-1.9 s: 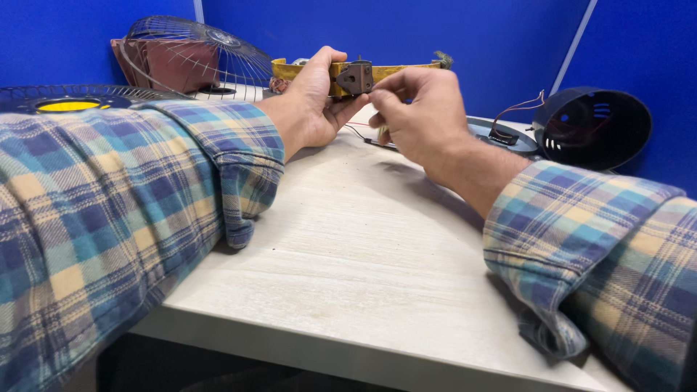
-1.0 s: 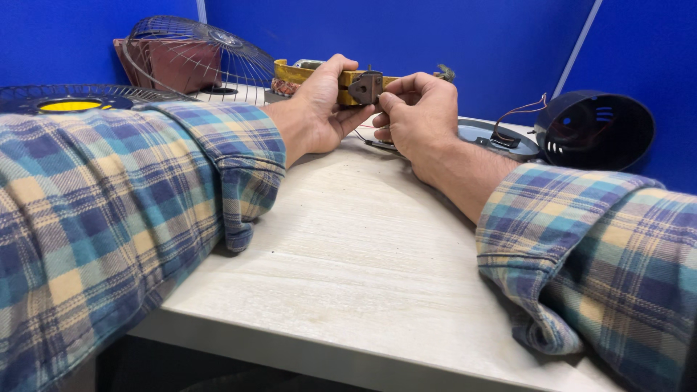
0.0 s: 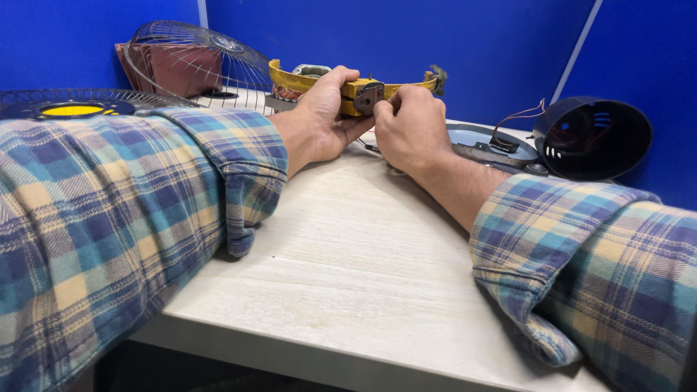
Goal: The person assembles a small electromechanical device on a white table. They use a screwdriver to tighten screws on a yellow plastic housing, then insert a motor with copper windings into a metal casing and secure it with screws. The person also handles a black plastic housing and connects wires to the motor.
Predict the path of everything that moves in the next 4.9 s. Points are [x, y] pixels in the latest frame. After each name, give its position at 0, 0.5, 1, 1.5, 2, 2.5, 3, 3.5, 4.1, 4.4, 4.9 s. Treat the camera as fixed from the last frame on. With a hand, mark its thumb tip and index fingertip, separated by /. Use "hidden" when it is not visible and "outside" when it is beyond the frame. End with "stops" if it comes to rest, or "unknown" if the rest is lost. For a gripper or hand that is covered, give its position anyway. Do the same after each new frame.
yellow curved fan bracket: [360, 96] [347, 101] [330, 107] [331, 108] [329, 109] [329, 108] [329, 111] [332, 113] [349, 110] [357, 112] [366, 110]
black-handled screwdriver: hidden [459, 177] [432, 150] [419, 153] [418, 146] [428, 145] [429, 149] [433, 150] [445, 148] [459, 153] [459, 155]
left hand: [356, 70]/[360, 89] [337, 78]/[342, 99] [319, 83]/[327, 101] [319, 86]/[329, 105] [320, 89]/[325, 101] [318, 90]/[322, 104] [321, 89]/[325, 102] [323, 91]/[331, 103] [338, 92]/[347, 108] [352, 91]/[359, 109] [361, 88]/[366, 104]
right hand: [383, 102]/[388, 116] [427, 159]/[451, 157] [439, 164]/[445, 160] [431, 168]/[433, 161] [439, 155]/[440, 146] [449, 149]/[457, 141] [451, 162]/[459, 147] [450, 165]/[464, 141] [466, 151]/[478, 145] [491, 142]/[491, 165] [483, 144]/[475, 158]

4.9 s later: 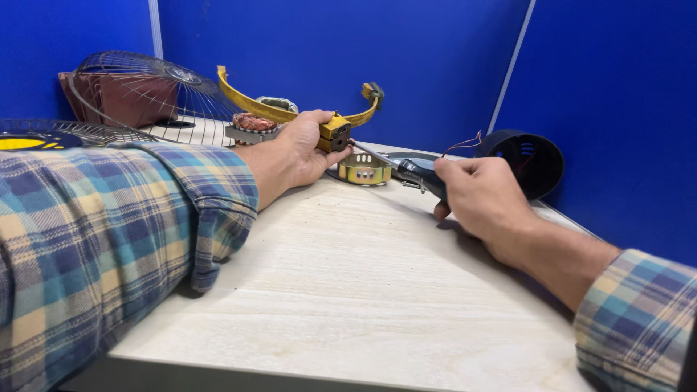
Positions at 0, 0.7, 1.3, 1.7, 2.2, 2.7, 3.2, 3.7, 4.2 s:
yellow curved fan bracket: [333, 132] [330, 127] [321, 120] [316, 120] [312, 116] [312, 116] [313, 113] [313, 111] [316, 116]
black-handled screwdriver: [419, 174] [414, 177] [410, 172] [400, 167] [398, 168] [389, 157] [388, 164] [401, 164] [403, 159]
left hand: [328, 112]/[334, 126] [324, 109]/[334, 124] [313, 102]/[325, 118] [309, 102]/[319, 115] [305, 97]/[314, 111] [308, 97]/[310, 108] [308, 94]/[316, 109] [307, 91]/[313, 107] [313, 96]/[312, 106]
right hand: [439, 164]/[434, 177] [419, 191]/[427, 181] [423, 195]/[426, 174] [403, 182]/[405, 163] [400, 187]/[403, 169] [396, 174]/[395, 155] [401, 167]/[391, 165] [412, 188]/[418, 173] [406, 172]/[414, 169]

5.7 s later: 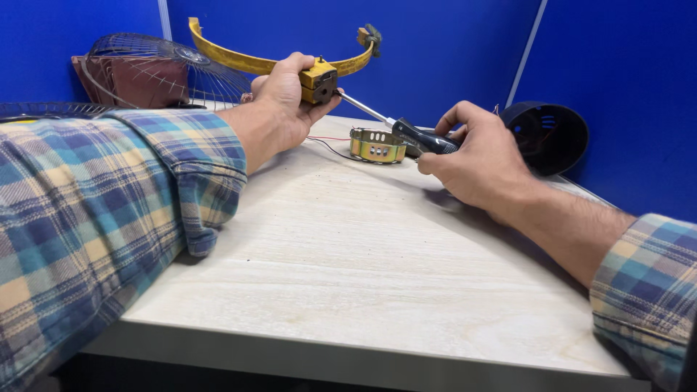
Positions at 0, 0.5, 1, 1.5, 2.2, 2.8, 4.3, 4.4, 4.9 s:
yellow curved fan bracket: [317, 81] [314, 84] [312, 85] [307, 83] [312, 92] [310, 84] [299, 92] [303, 92] [313, 95]
black-handled screwdriver: [411, 133] [406, 138] [407, 131] [406, 135] [391, 132] [410, 128] [392, 143] [398, 145] [410, 155]
left hand: [311, 57]/[314, 73] [308, 61]/[315, 78] [305, 62]/[296, 84] [302, 59]/[312, 81] [310, 72]/[302, 85] [307, 60]/[312, 77] [296, 66]/[300, 88] [302, 67]/[307, 86] [312, 75]/[313, 95]
right hand: [427, 164]/[435, 140] [414, 133]/[408, 147] [413, 151]/[415, 129] [423, 125]/[419, 145] [413, 143]/[415, 146] [417, 150]/[416, 124] [398, 159]/[405, 148] [407, 172]/[413, 152] [416, 149]/[416, 159]

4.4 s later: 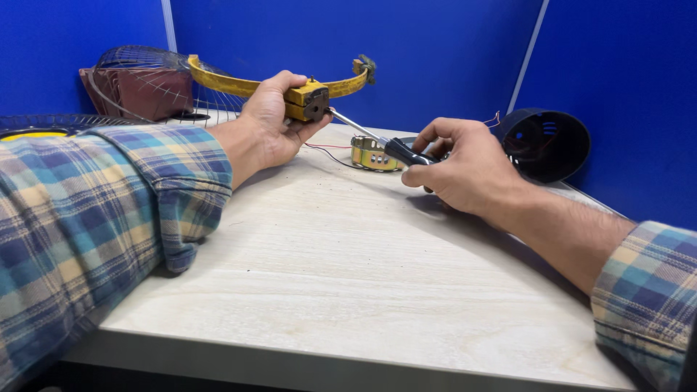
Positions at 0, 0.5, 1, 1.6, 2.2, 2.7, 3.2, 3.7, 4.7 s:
black-handled screwdriver: [402, 151] [415, 161] [418, 141] [397, 155] [386, 155] [396, 157] [397, 137] [396, 131] [398, 141]
left hand: [306, 75]/[311, 94] [316, 82]/[317, 102] [312, 82]/[315, 102] [310, 83]/[309, 100] [304, 78]/[307, 94] [295, 65]/[305, 87] [298, 74]/[303, 94] [305, 72]/[307, 94] [309, 71]/[305, 90]
right hand: [412, 178]/[418, 158] [421, 156]/[421, 165] [425, 157]/[429, 137] [401, 158]/[399, 161] [386, 154]/[385, 176] [404, 143]/[393, 162] [405, 151]/[408, 133] [406, 146]/[406, 133] [405, 158]/[412, 141]

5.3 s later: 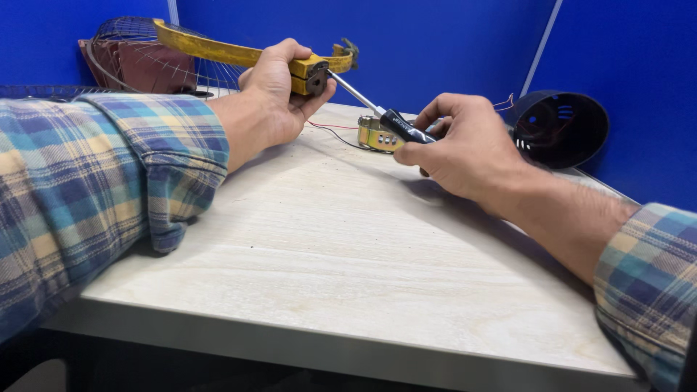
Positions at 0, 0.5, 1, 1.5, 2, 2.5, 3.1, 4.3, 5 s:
yellow curved fan bracket: [308, 74] [306, 73] [307, 79] [305, 74] [300, 73] [301, 77] [317, 90] [379, 52] [390, 100]
black-handled screwdriver: [400, 126] [411, 120] [398, 100] [409, 110] [394, 127] [418, 160] [408, 174] stops
left hand: [309, 45]/[304, 65] [308, 45]/[307, 62] [304, 52]/[300, 68] [305, 44]/[306, 64] [304, 45]/[303, 62] [299, 60]/[321, 62] [312, 90]/[348, 51] [368, 52]/[356, 40] [370, 71]/[360, 60]
right hand: [407, 148]/[419, 132] [418, 103]/[412, 126] [417, 100]/[417, 101] [411, 130]/[408, 101] [395, 140]/[394, 128] [435, 180]/[432, 163] [458, 79]/[489, 69] [389, 103]/[386, 98] [392, 105]/[387, 108]

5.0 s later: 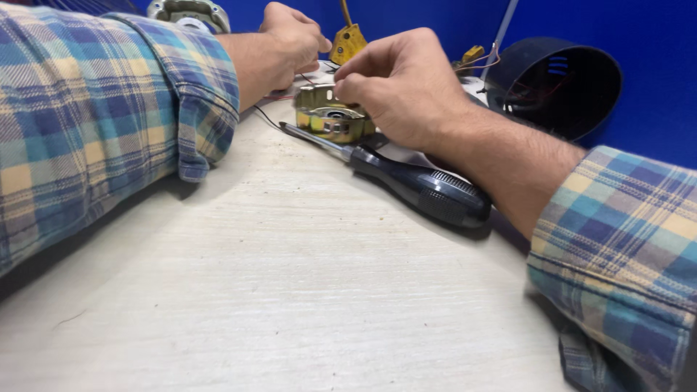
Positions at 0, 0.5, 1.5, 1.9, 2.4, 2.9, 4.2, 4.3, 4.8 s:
black plastic motor housing: [553, 89] [553, 89] [553, 89] [553, 89] [553, 89] [505, 91] [316, 19] [308, 24] [271, 8]
left hand: [325, 45]/[313, 32] [347, 23]/[346, 28] [271, 137]/[282, 129] [271, 140]/[281, 133] [282, 137]/[289, 129] [282, 126]/[291, 124] outside/[309, 48] outside/[306, 57] [255, 39]/[303, 68]
right hand: [344, 87]/[338, 89] [389, 58]/[384, 59] [336, 144]/[333, 148] [331, 147]/[332, 152] [362, 126]/[360, 134] [460, 84]/[476, 112] [360, 32]/[348, 43] [352, 39]/[338, 39] [295, 83]/[281, 65]

